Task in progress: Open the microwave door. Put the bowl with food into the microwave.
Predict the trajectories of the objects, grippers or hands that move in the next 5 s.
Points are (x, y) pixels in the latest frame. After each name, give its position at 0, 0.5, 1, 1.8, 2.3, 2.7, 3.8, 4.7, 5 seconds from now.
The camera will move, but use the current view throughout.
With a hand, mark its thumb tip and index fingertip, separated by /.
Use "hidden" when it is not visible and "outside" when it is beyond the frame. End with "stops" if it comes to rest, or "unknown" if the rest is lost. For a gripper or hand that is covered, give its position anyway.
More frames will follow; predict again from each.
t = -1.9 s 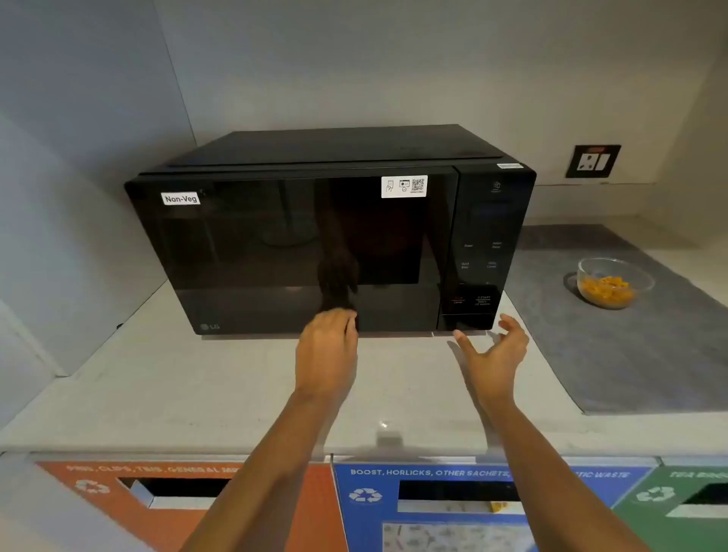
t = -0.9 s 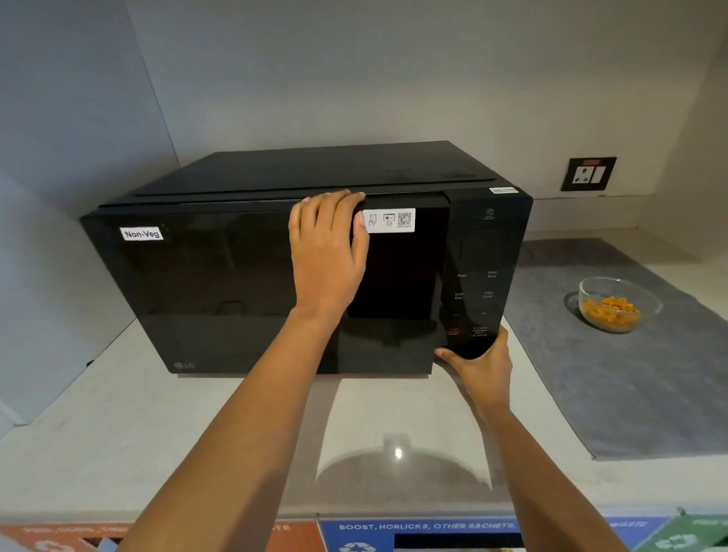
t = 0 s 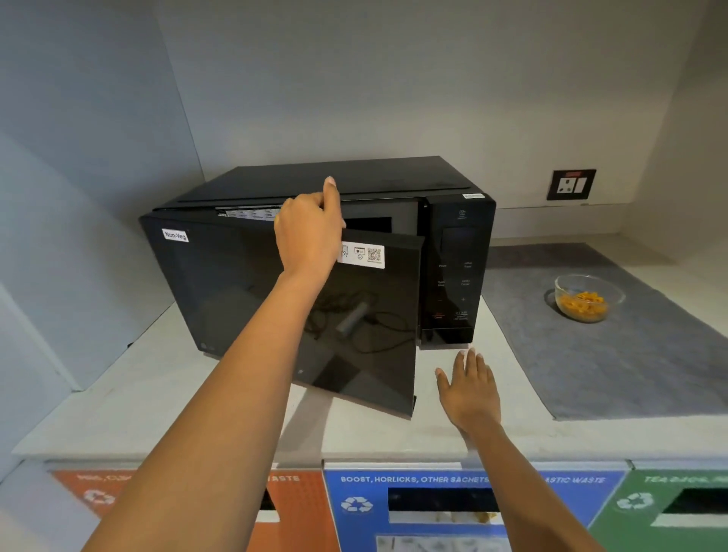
black microwave door: (290, 307) (262, 360) (163, 419) (47, 408) (43, 404) (50, 396) hidden hidden hidden
glass bowl with orange food: (587, 299) (587, 299) (587, 299) (587, 299) (587, 299) (587, 299) (582, 297) (566, 307) (568, 302)
left hand: (331, 177)/(346, 227) (271, 238)/(254, 237) (129, 277)/(139, 292) (76, 296)/(72, 255) (78, 299)/(72, 255) (100, 295)/(88, 244) (506, 275)/(513, 261) (561, 303)/(557, 297) (565, 289)/(559, 283)
right hand: (437, 369)/(462, 346) (440, 375)/(460, 351) (441, 376)/(459, 353) (440, 378)/(458, 353) (439, 377)/(458, 353) (439, 377)/(458, 352) (586, 301)/(609, 283) (580, 315)/(598, 291) (580, 315)/(604, 280)

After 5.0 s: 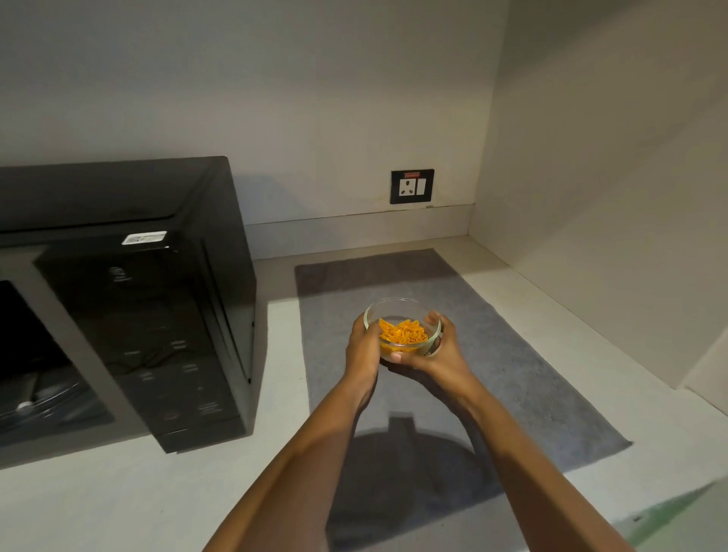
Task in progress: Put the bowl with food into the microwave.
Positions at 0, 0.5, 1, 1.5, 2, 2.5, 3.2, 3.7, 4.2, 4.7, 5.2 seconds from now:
glass bowl with orange food: (403, 329) (347, 384) (85, 517) outside outside outside (18, 326) (25, 328) (21, 329) stops
left hand: (381, 326)/(382, 314) (305, 353)/(328, 353) (17, 468)/(94, 431) outside outside outside outside/(12, 312) outside/(13, 316) outside/(17, 315) outside/(10, 320) outside/(5, 318)
right hand: (387, 367)/(418, 313) (317, 449)/(381, 353) outside/(137, 453) outside outside/(6, 322) outside outside/(27, 299) outside/(39, 301) outside/(45, 301) outside/(38, 303) outside/(44, 301)

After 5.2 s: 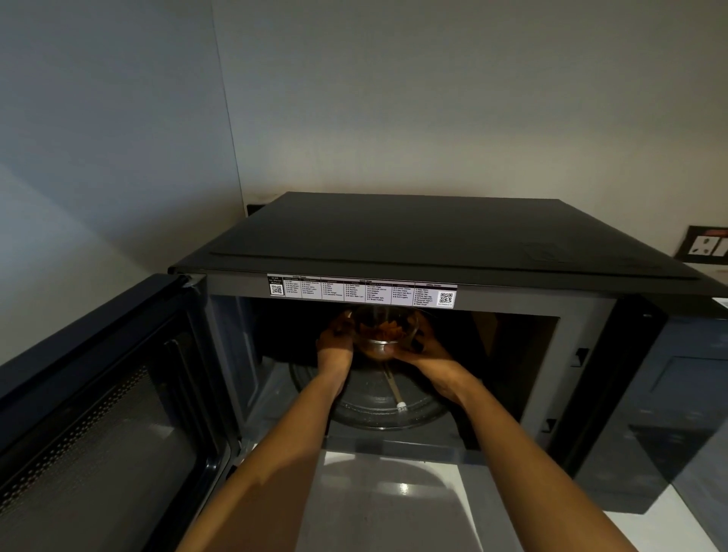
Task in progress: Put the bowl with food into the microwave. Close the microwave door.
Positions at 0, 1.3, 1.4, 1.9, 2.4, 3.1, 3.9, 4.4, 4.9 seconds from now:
black microwave door: (93, 438) (93, 438) (93, 438) (93, 438) (99, 434) (168, 466) (350, 364) (343, 336) (346, 332)
left hand: (352, 320)/(354, 317) (349, 351)/(362, 342) (343, 350)/(357, 340) (267, 399)/(273, 366) (54, 418)/(40, 367) (28, 456)/(55, 400) (501, 421)/(466, 332) (490, 347)/(460, 286) (481, 338)/(452, 281)
right hand: (386, 354)/(403, 312) (421, 383)/(425, 356) (436, 396)/(437, 366) (506, 538)/(515, 487) outside/(548, 540) outside/(548, 540) outside/(587, 514) (576, 551)/(586, 505) outside/(584, 503)

